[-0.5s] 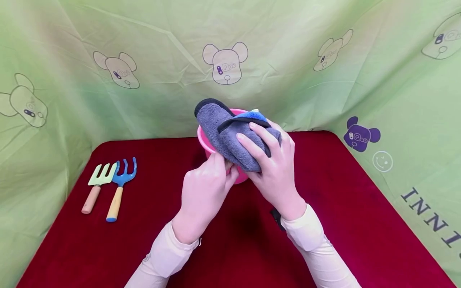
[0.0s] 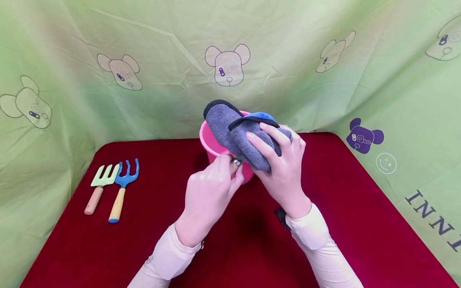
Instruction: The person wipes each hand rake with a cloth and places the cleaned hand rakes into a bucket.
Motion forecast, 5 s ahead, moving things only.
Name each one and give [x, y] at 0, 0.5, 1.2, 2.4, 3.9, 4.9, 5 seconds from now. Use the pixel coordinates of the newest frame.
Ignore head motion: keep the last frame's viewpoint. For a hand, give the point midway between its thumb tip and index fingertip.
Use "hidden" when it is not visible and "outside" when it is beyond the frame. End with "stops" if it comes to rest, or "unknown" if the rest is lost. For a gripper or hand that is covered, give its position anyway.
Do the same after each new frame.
light green hand rake with wooden handle: [237, 163] [240, 160] [243, 161] [240, 157] [252, 116] [256, 114] [256, 115]
gray cloth with black trim: [244, 137] [249, 133] [261, 127] [277, 123] [239, 144] [241, 142] [241, 141]
right hand: [254, 145] [260, 142] [270, 137] [289, 134] [247, 155] [252, 151] [253, 151]

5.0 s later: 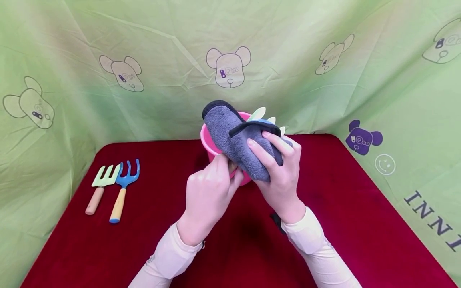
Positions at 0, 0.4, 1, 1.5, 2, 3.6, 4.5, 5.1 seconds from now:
light green hand rake with wooden handle: [257, 115] [236, 162] [237, 161] [239, 160] [240, 159] [242, 150] [221, 145] [221, 149]
gray cloth with black trim: [243, 141] [245, 139] [249, 136] [252, 134] [254, 133] [284, 119] stops
left hand: [239, 164] [239, 164] [240, 163] [240, 164] [241, 165] [235, 157] [224, 125] [227, 139]
right hand: [254, 150] [256, 149] [260, 147] [262, 146] [263, 145] [295, 127] stops

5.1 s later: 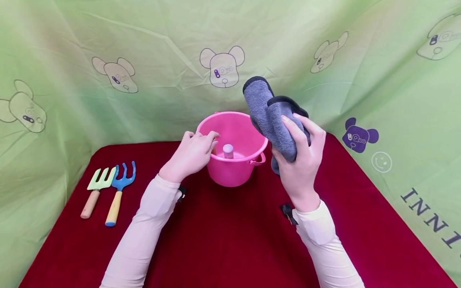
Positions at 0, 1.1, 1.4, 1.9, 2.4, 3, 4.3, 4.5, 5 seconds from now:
gray cloth with black trim: [274, 121] [272, 122] [270, 122] [266, 124] [264, 125] [261, 126] [258, 129] [257, 130] [256, 143]
blue hand rake with yellow wooden handle: [119, 191] [119, 191] [119, 191] [119, 191] [118, 186] [116, 190] [145, 164] [161, 158] [197, 147]
left hand: [222, 140] [221, 141] [209, 133] [152, 167] [122, 197] [118, 203] [147, 171] [164, 162] [198, 150]
right hand: [286, 127] [283, 129] [281, 130] [277, 131] [274, 133] [272, 135] [269, 138] [268, 141] [264, 152]

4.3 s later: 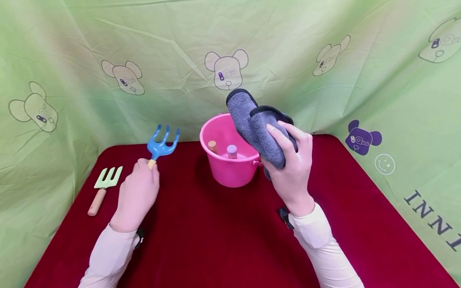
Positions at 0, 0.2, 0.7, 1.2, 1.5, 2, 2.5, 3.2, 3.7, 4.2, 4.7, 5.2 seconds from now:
gray cloth with black trim: [261, 130] [259, 130] [258, 143] [264, 148] [260, 142] [254, 141] [257, 137] [268, 130] [267, 130] [270, 131] stops
blue hand rake with yellow wooden handle: [153, 160] [169, 153] [203, 140] [231, 151] [236, 159] [233, 162] [236, 157] [240, 155] [237, 156] [238, 158] [238, 158] [234, 158]
left hand: [153, 170] [170, 161] [202, 149] [225, 158] [236, 163] [237, 165] [240, 163] [241, 167] stops
right hand: [271, 138] [270, 140] [266, 151] [265, 152] [264, 149] [249, 151] [251, 146] [261, 138] [259, 140] [264, 139] [268, 138] [269, 138]

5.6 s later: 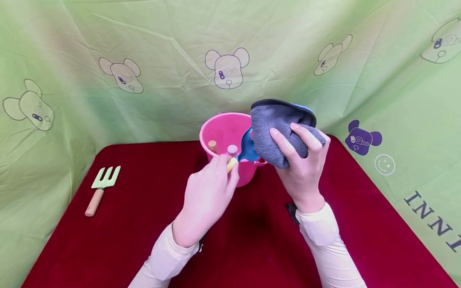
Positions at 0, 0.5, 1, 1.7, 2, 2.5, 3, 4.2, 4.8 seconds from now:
gray cloth with black trim: [284, 132] [291, 131] [290, 134] [255, 151] [246, 152] [252, 148] [259, 143] [289, 126] [292, 125]
blue hand rake with yellow wooden handle: [237, 159] [231, 155] [229, 155] [254, 131] [266, 121] [270, 119] [234, 164] [238, 158] [236, 158]
right hand: [276, 138] [279, 138] [280, 143] [251, 162] [242, 165] [248, 158] [258, 153] [291, 130] [295, 127]

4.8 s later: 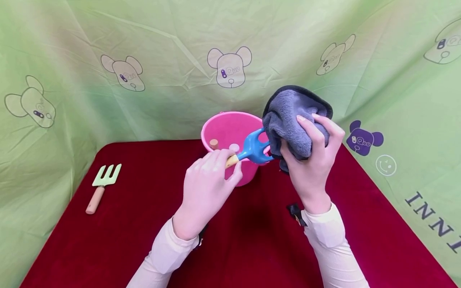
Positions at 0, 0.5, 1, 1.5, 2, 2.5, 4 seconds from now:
gray cloth with black trim: [295, 125] [303, 123] [306, 135] [254, 145] [253, 143] [261, 140] [309, 123]
blue hand rake with yellow wooden handle: [238, 157] [236, 155] [234, 156] [234, 158] [233, 160] [233, 162] [249, 136]
left hand: [240, 159] [238, 159] [237, 156] [228, 162] [229, 161] [235, 157] [247, 147]
right hand: [298, 126] [307, 128] [317, 146] [259, 154] [256, 149] [264, 143] [324, 126]

